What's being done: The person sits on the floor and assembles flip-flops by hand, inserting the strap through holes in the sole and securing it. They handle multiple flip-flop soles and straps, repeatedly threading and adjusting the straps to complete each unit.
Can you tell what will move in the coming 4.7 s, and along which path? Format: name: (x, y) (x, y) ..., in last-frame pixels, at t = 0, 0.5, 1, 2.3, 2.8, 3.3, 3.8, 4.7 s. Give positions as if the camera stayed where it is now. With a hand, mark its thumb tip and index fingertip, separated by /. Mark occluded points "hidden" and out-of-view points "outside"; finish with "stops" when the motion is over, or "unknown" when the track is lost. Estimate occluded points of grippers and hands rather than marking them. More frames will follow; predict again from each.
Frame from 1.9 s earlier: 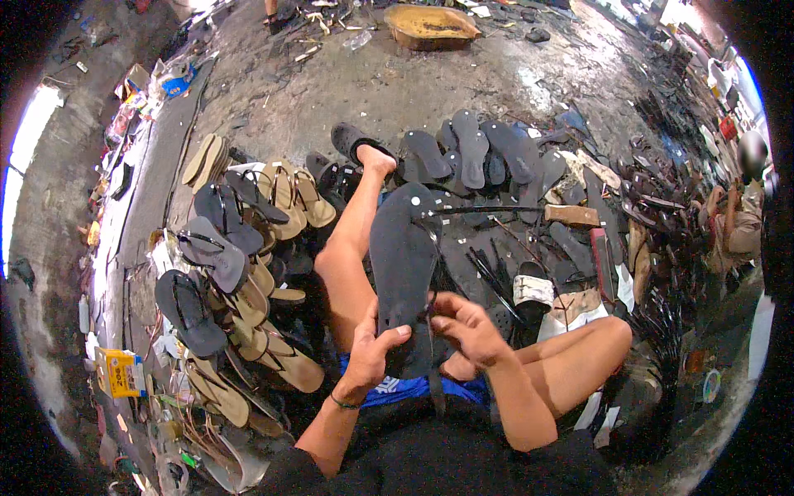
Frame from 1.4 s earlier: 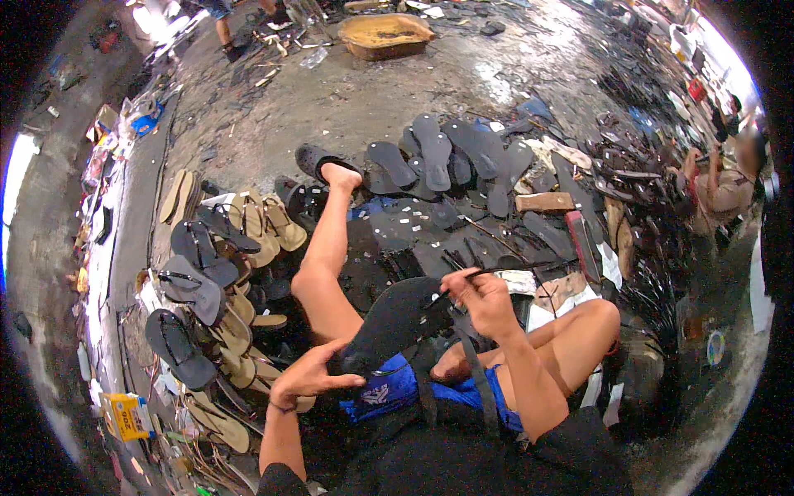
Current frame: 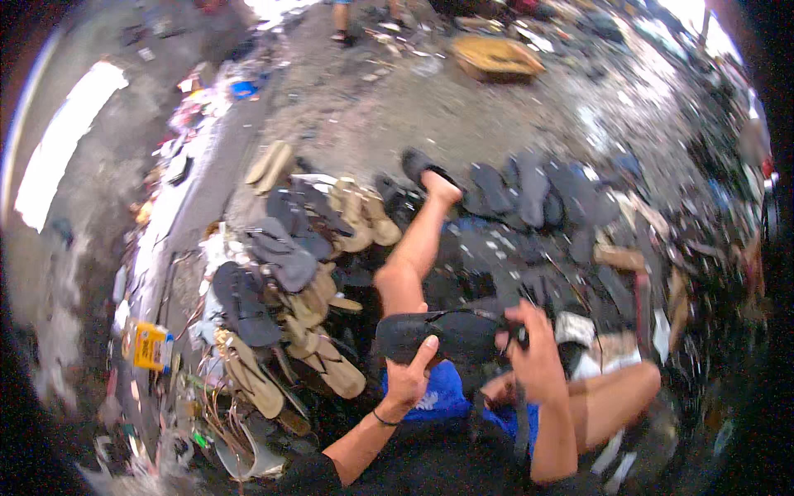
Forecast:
black flip-flop sole: (444, 337) (483, 322) (410, 285) (246, 299) stops
black flip-flop sole: hidden hidden hidden (390, 342) (397, 351) (397, 351) (397, 351) (415, 361)
thin black strap: (471, 335) (489, 287) (407, 263) (241, 286) stops
thin black strap: hidden hidden hidden (542, 296) (535, 273) (500, 283) (502, 329) (468, 345)
left hand: (433, 343)/(429, 325) (481, 349)/(479, 325) (407, 336)/(365, 296) (420, 324)/(404, 298) (459, 285)/(453, 275) (495, 255)/(490, 244) (499, 275)/(497, 258) (418, 347)/(396, 321)
right hand: (507, 340)/(515, 308) (523, 301)/(535, 272) (446, 332)/(438, 322) (540, 317)/(542, 314) (534, 278)/(537, 272) (504, 288)/(501, 280) (500, 302)/(502, 286) (461, 334)/(461, 327)

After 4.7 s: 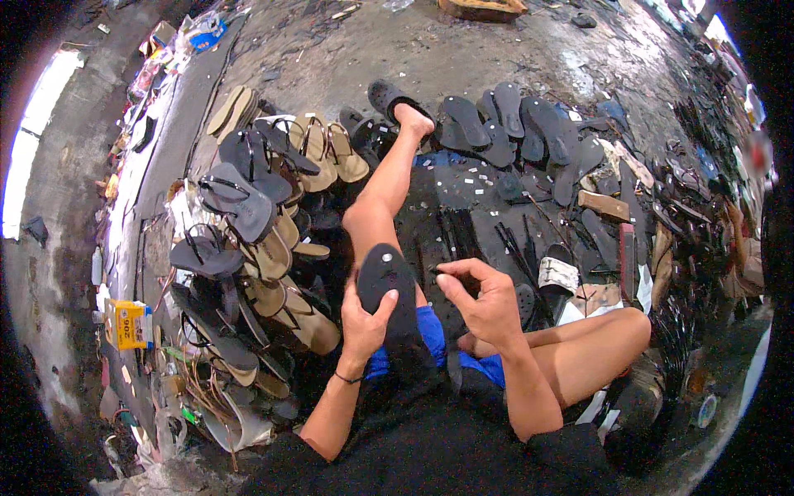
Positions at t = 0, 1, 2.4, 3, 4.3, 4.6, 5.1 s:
black flip-flop sole: (392, 308) (433, 294) (403, 241) (424, 228) (438, 285) (378, 288) (410, 315)
thin black strap: (449, 291) (451, 301) (443, 228) (470, 203) (505, 267) (457, 279) (443, 324)
left hand: (394, 294)/(369, 266) (426, 313)/(425, 293) (423, 288)/(412, 256) (443, 294)/(429, 257) (405, 339)/(406, 304) (346, 280)/(337, 259) (420, 326)/(420, 295)
right hand: (441, 280)/(441, 271) (448, 305)/(449, 294) (490, 274)/(492, 267) (463, 291)/(471, 284) (522, 256)/(514, 253) (472, 284)/(472, 268) (442, 314)/(448, 310)

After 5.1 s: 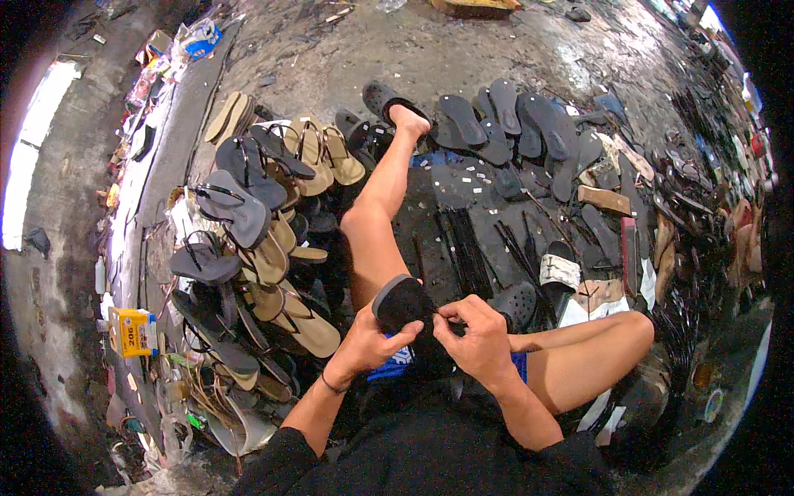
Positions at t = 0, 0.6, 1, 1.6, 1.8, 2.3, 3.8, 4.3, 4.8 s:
black flip-flop sole: (409, 316) (425, 311) (472, 288) (452, 250) (354, 218) (203, 253) stops
thin black strap: (442, 325) (450, 309) (500, 260) (452, 212) (349, 183) (199, 241) stops
thin black strap: hidden hidden hidden hidden hidden hidden (520, 238) (498, 219) (463, 254)
left hand: (419, 328)/(417, 296) (429, 338)/(434, 300) (424, 332)/(447, 291) (451, 272)/(440, 245) (366, 262)/(297, 223) (166, 280)/(140, 267) (458, 219)/(452, 211) (477, 194)/(474, 180) (449, 226)/(447, 212)
right hand: (440, 315)/(446, 311) (446, 315)/(452, 288) (530, 256)/(528, 245) (464, 285)/(453, 271) (443, 268)/(431, 245) (489, 170)/(497, 144) (524, 228)/(520, 222) (502, 228)/(500, 218) (475, 260)/(473, 248)

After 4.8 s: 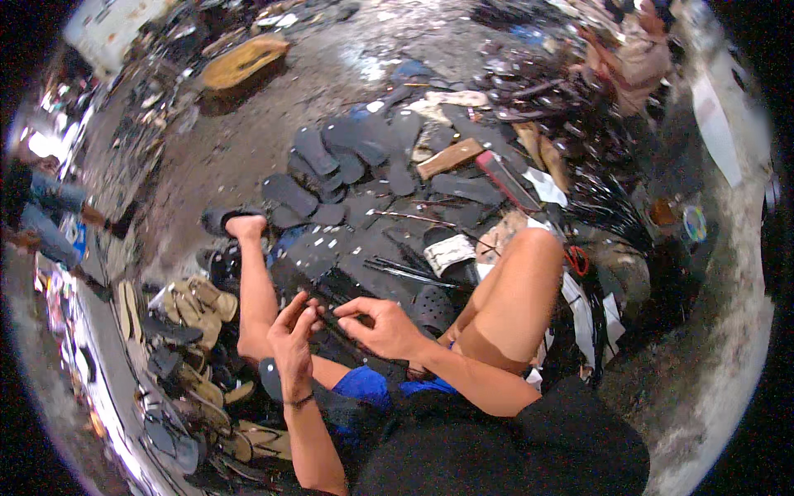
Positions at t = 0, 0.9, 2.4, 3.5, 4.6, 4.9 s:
black flip-flop sole: (316, 399) hidden (322, 376) (332, 376) (366, 353) (296, 343)
thin black strap: (335, 320) (284, 346) (336, 367) (349, 367) (399, 323) (332, 309)
left hand: (309, 307)/(303, 293) (261, 347)/(252, 329) (331, 391)/(318, 386) (341, 391)/(330, 377) (389, 390)/(366, 383) (327, 371)/(312, 353)
right hand: (343, 321)/(338, 310) (295, 361)/(287, 346) (335, 376)/(340, 363) (351, 380)/(348, 372) (364, 328)/(356, 321) (366, 318)/(366, 309)

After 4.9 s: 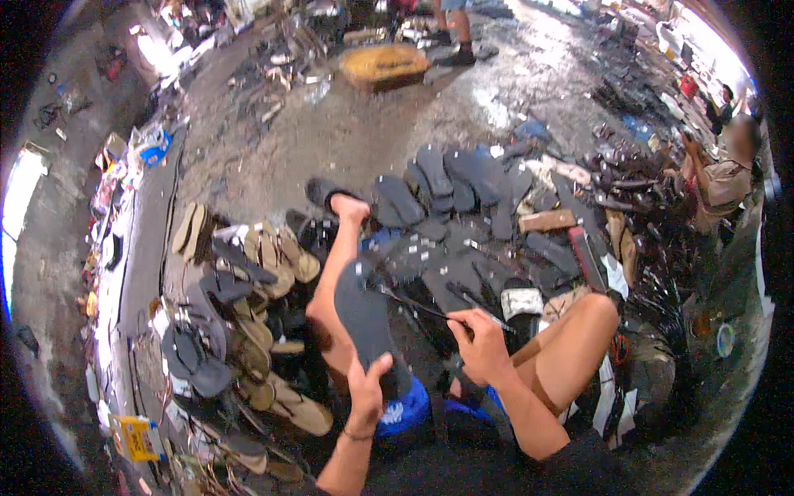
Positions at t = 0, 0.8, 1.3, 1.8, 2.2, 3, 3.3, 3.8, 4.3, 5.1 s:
black flip-flop sole: (368, 325) (385, 307) (401, 311) (407, 344) (383, 370) (387, 343) (453, 354) (416, 316) (290, 326) (265, 353)
thin black strap: (422, 306) (412, 276) (422, 266) (473, 316) (416, 366) (415, 332) (470, 321) (415, 282) (283, 302) (253, 355)
left hand: (390, 360)/(380, 339) (407, 354)/(394, 329) (400, 354)/(394, 327) (374, 390)/(369, 366) (381, 369)/(374, 358) (380, 352)/(367, 331) (423, 385)/(429, 374) (423, 340)/(409, 316) (317, 366)/(265, 344) (212, 414)/(184, 405)
right hand: (449, 325)/(451, 318) (418, 351)/(427, 344) (418, 356)/(410, 345) (502, 292)/(489, 286) (421, 366)/(422, 357) (445, 350)/(452, 329) (481, 313)/(479, 302) (447, 333)/(436, 322) (406, 321)/(399, 311) (424, 243)/(435, 225)

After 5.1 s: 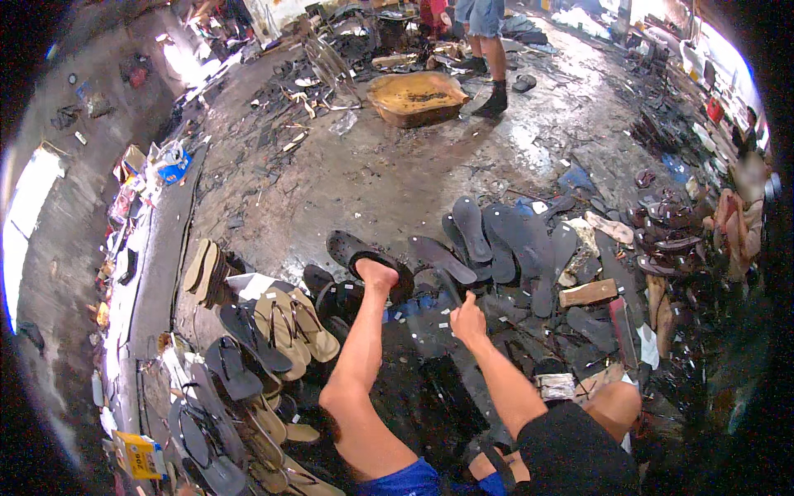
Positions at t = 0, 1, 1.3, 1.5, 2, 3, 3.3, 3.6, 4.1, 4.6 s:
black flip-flop sole: (205, 446) (205, 446) (205, 446) (274, 451) (236, 448) (241, 462) stops
black flip-flop sole: (450, 289) (401, 479) (410, 471) (410, 471) (410, 471) (410, 471) (410, 471) (410, 471) (410, 471) (412, 464)
thin black strap: (198, 434) (198, 434) (198, 434) (266, 449) (223, 444) (229, 456) stops
thin black strap: hidden (487, 368) (446, 385) (465, 374) (468, 366) (454, 466) (446, 463) (443, 469) (441, 457) (427, 470)
left hand: outside/(198, 493) (381, 464)/(343, 442) (312, 489)/(287, 485) (239, 462)/(204, 453) (176, 434)/(166, 425) (411, 418)/(407, 397) (404, 418)/(403, 399) (410, 426)/(404, 405) (418, 453)/(414, 435) (409, 474)/(388, 455)
right hand: (454, 313)/(468, 293) (486, 373)/(494, 365) (450, 394)/(458, 378) (468, 390)/(472, 375) (470, 381)/(477, 374) (465, 470)/(458, 459) (462, 473)/(453, 462) (458, 479)/(447, 469) (441, 458)/(440, 447) (426, 471)/(428, 461)

